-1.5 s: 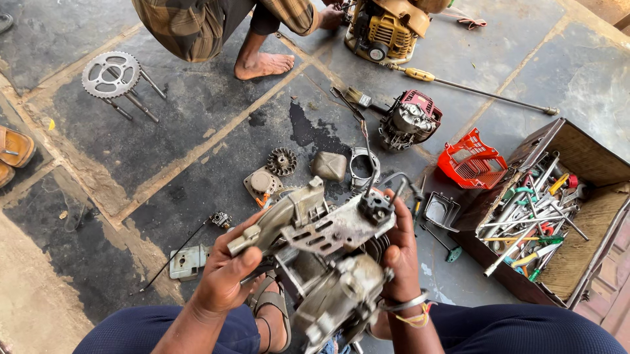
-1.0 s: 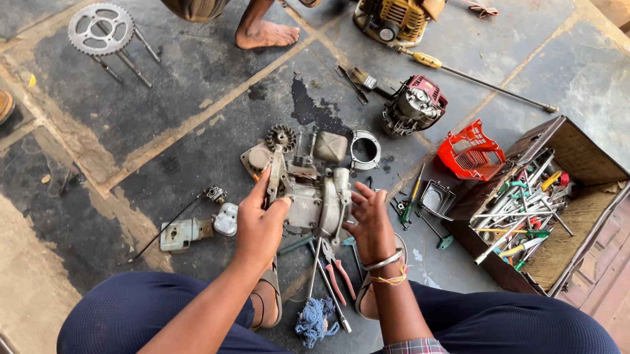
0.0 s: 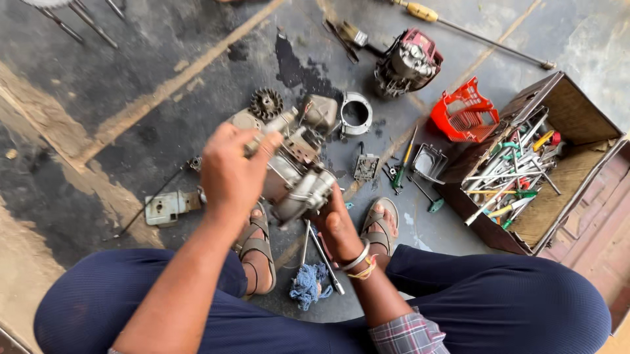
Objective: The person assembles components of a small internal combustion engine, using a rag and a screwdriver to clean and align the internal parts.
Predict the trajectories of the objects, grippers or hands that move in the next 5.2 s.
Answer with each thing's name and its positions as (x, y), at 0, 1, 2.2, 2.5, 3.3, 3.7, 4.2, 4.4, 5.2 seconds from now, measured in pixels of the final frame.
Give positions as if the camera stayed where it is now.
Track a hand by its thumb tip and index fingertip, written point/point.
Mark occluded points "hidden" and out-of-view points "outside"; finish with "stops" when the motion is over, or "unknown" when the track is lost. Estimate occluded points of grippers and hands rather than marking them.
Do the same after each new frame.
small metal engine block: (292, 172) (291, 190) (283, 181) (285, 179) (289, 182) stops
red-handled pliers: (323, 246) (321, 245) (361, 146) (338, 143) (365, 160) (370, 167) (332, 157) (346, 162) (326, 161)
left hand: (280, 140)/(259, 135) (270, 151)/(263, 154) (266, 139)/(256, 148) (266, 136)/(257, 147) (269, 142)/(261, 152) (273, 141)/(264, 152) (268, 143)/(257, 154) (266, 145)/(258, 156) (265, 139)/(258, 148)
right hand: (338, 217)/(324, 174) (320, 253)/(327, 235) (376, 190)/(355, 158) (355, 191)/(345, 157) (362, 202)/(342, 179) (372, 208)/(351, 217) (347, 192)/(338, 169) (359, 203)/(340, 174) (351, 187)/(336, 182)

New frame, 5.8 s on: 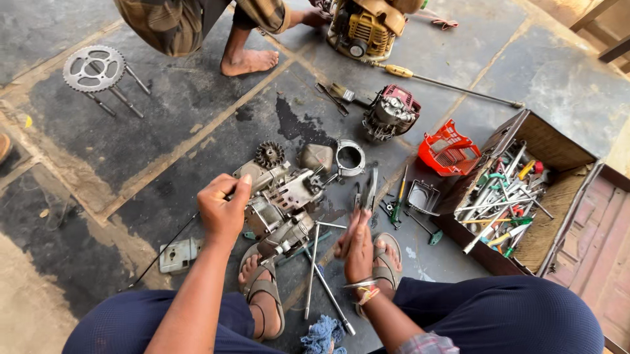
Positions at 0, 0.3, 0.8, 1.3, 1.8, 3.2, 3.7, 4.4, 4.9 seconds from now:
small metal engine block: (282, 208) (296, 219) (297, 218) (301, 219) (303, 224) (308, 221) (312, 219) (310, 218) (310, 213)
red-handled pliers: (364, 205) (336, 262) (290, 280) stops
left hand: (248, 179)/(243, 191) (236, 189)/(238, 206) (250, 194)/(252, 204) (270, 199)/(269, 198) (277, 211)/(277, 200) (257, 193)/(249, 185) (270, 197)/(262, 190) (284, 200)/(266, 194) (296, 210)/(268, 186)
right hand: (365, 227)/(349, 217) (329, 258)/(341, 264) (322, 286)/(340, 217) (312, 269)/(311, 233) (317, 278)/(317, 238) (360, 233)/(320, 222) (366, 227)/(315, 226) (357, 222)/(307, 223) (357, 222)/(313, 220)

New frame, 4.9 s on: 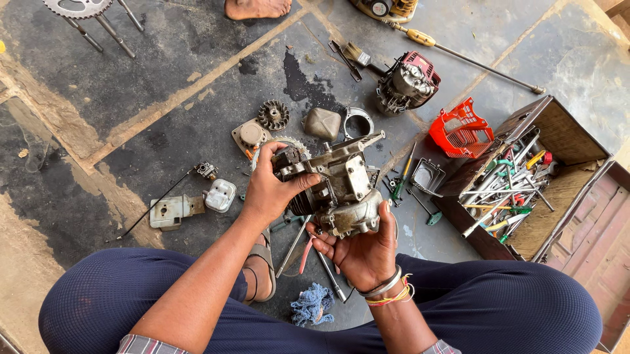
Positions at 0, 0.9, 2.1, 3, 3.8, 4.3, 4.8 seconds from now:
small metal engine block: (333, 185) (354, 192) (381, 232) (379, 228) (359, 223) (343, 216) (327, 211)
left hand: (318, 180)/(287, 148) (342, 245)/(294, 185) (357, 297)/(333, 220) (310, 270)/(298, 165) (299, 199)/(300, 180) (285, 206)/(287, 175) (277, 203)/(268, 158)
right hand: (386, 201)/(334, 192) (399, 217)/(358, 196) (424, 232)/(409, 216) (460, 251)/(420, 193) (465, 265)/(409, 182) (433, 261)/(401, 177) (431, 255)/(385, 195)

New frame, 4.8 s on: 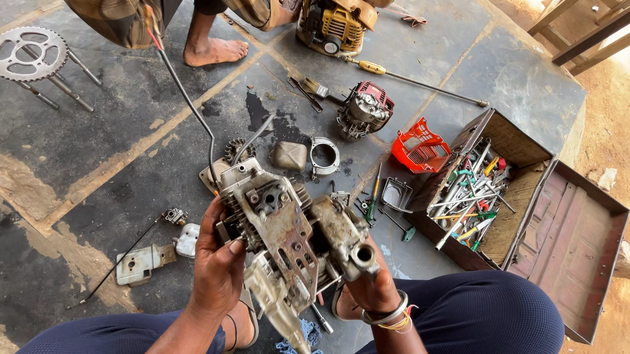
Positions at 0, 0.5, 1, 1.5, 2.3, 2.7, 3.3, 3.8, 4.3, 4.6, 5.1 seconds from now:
small metal engine block: (290, 241) (288, 254) (288, 255) (293, 256) (294, 270) (280, 273) (288, 260) (289, 244) (282, 239) stops
left hand: (239, 241)/(228, 196) (215, 231)/(243, 204) (220, 217)/(248, 209) (228, 211)/(260, 210) (234, 227)/(267, 226) (239, 228)/(268, 228) (201, 224)/(226, 214) (210, 212)/(238, 208) (221, 213)/(241, 193) (224, 216)/(238, 187) (244, 236)/(240, 190)
right hand: (390, 271)/(347, 217) (365, 296)/(347, 206) (357, 300)/(345, 209) (349, 283)/(344, 211) (328, 296)/(365, 207) (309, 326)/(366, 216) (342, 323)/(376, 207) (388, 263)/(366, 196) (390, 236)/(352, 197) (387, 228)/(347, 199) (364, 219)/(329, 203)

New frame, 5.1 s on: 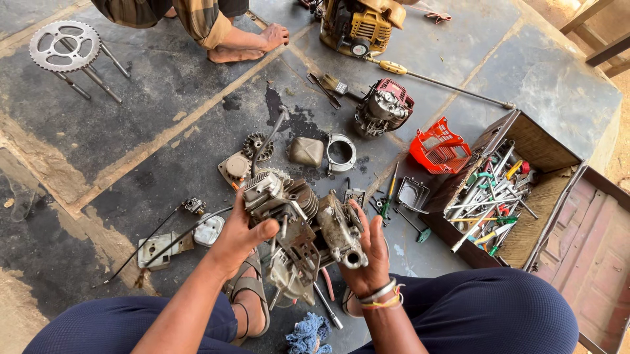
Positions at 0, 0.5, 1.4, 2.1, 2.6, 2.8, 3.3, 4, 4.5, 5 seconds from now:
small metal engine block: (298, 228) (281, 192) (274, 176) (273, 181) (271, 171) stops
blue rag: (309, 334) (309, 334) (309, 334) (307, 293) (306, 265) (341, 189) (209, 145) (368, 256) (317, 267) (286, 245)
left hand: (267, 227)/(263, 182) (260, 174)/(245, 158) (268, 149)/(240, 142) (273, 154)/(239, 148) (241, 111)/(209, 99) (294, 129)/(266, 96) (218, 133)/(227, 119) (329, 256)/(335, 239) (295, 243)/(324, 241) (285, 209)/(294, 202)
right hand: (383, 218)/(349, 200) (345, 173)/(314, 169) (325, 178)/(329, 173) (306, 243)/(304, 241) (310, 251)/(304, 248) (370, 164)/(359, 162) (331, 216)/(365, 144) (368, 245)/(360, 240) (303, 285)/(308, 230) (450, 171)/(456, 170)

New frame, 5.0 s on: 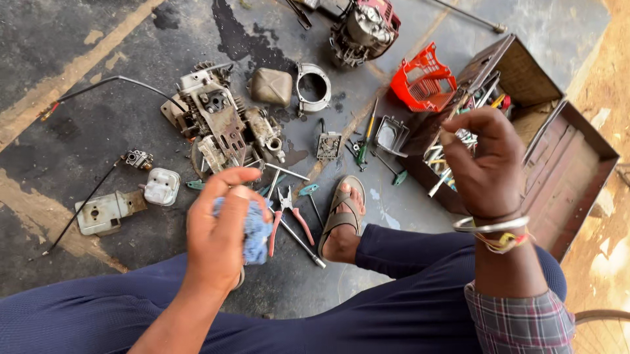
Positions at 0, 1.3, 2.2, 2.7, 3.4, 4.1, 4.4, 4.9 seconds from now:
small metal engine block: (224, 123) (234, 146) (232, 150) (232, 149) (233, 154) (236, 145) (238, 139) (248, 116)
blue rag: (248, 228) (246, 310) stops
teal T-handle driver: (309, 192) (322, 87) (257, 168) (248, 184) (263, 161) (315, 163) (301, 210) (298, 212)
left hand: (242, 189)/(254, 179) (239, 109)/(223, 91) (232, 95)/(225, 102) (232, 99)/(231, 101) (230, 98)/(226, 102) (193, 99)/(192, 112) (188, 94)/(193, 103) (191, 88)/(193, 106)
right hand: (442, 133)/(450, 131) (326, 98)/(323, 85) (271, 173)/(272, 168) (248, 184)/(266, 184) (260, 161)/(269, 156) (319, 151)/(315, 151) (298, 205)/(297, 206) (290, 211)/(293, 209)

